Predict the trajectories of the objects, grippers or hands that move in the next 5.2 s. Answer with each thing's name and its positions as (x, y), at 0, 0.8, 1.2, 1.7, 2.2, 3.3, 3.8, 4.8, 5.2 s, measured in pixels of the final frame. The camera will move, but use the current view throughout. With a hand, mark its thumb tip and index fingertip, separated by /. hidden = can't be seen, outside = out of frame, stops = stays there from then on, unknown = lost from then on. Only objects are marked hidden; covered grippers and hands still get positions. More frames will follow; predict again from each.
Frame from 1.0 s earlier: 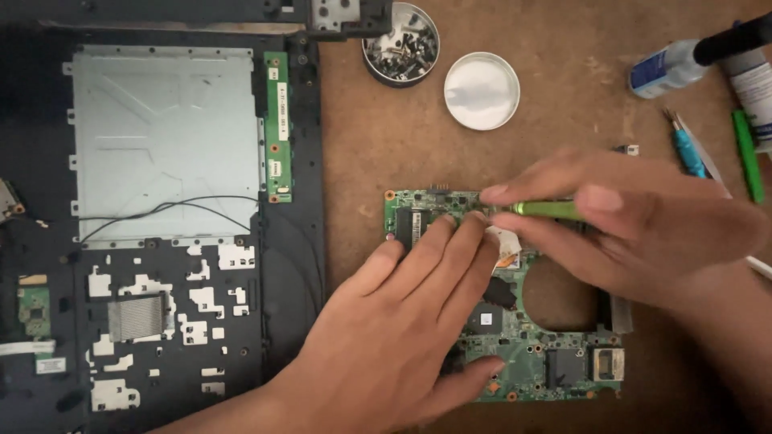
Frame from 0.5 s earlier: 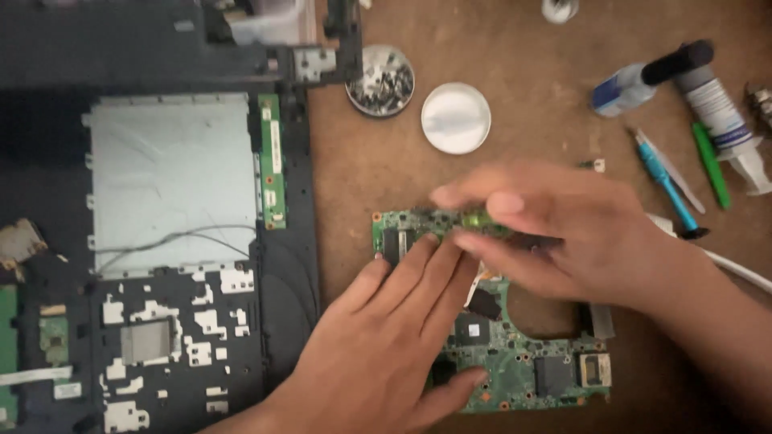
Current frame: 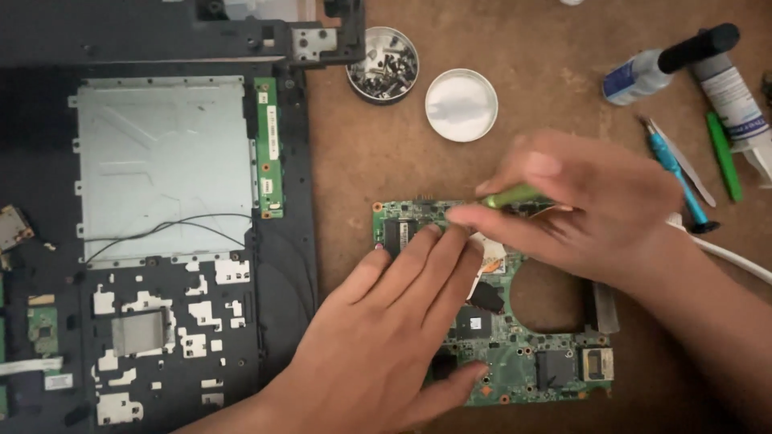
lime-green screwdriver with black cap: (519, 195) (506, 218) (521, 211) (511, 207) (510, 203) (504, 219) (515, 208) (676, 198) (713, 256)
left hand: (488, 371)/(475, 247) (484, 372)/(475, 248) (483, 371)/(474, 248) (485, 371)/(474, 247) (488, 372)/(475, 246) (489, 373)/(476, 246) (493, 377)/(477, 247) (464, 301)/(482, 261) (472, 307)/(500, 272)
right hand: (460, 214)/(528, 173) (490, 231)/(503, 196) (495, 228)/(480, 203) (479, 226)/(471, 198) (487, 226)/(523, 164) (490, 227)/(471, 196) (483, 225)/(486, 205) (609, 286)/(632, 252) (643, 311)/(651, 298)

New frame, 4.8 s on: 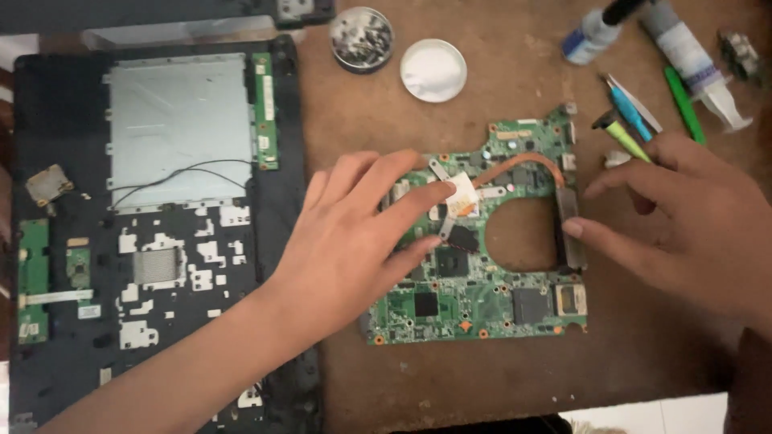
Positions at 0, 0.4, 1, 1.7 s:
green laptop motherboard with copper heat pipe: (464, 235) (464, 235) (464, 238) (513, 257)
lime-green screwdriver with black cap: (627, 141) (669, 194) (645, 208) (658, 119)
left hand: (433, 238)/(444, 195) (441, 243)/(461, 205) (539, 163)/(517, 122) (551, 156)/(498, 159)
right hand: (575, 230)/(595, 198) (609, 253)/(618, 242) (550, 263)/(576, 242) (616, 224)/(613, 185)

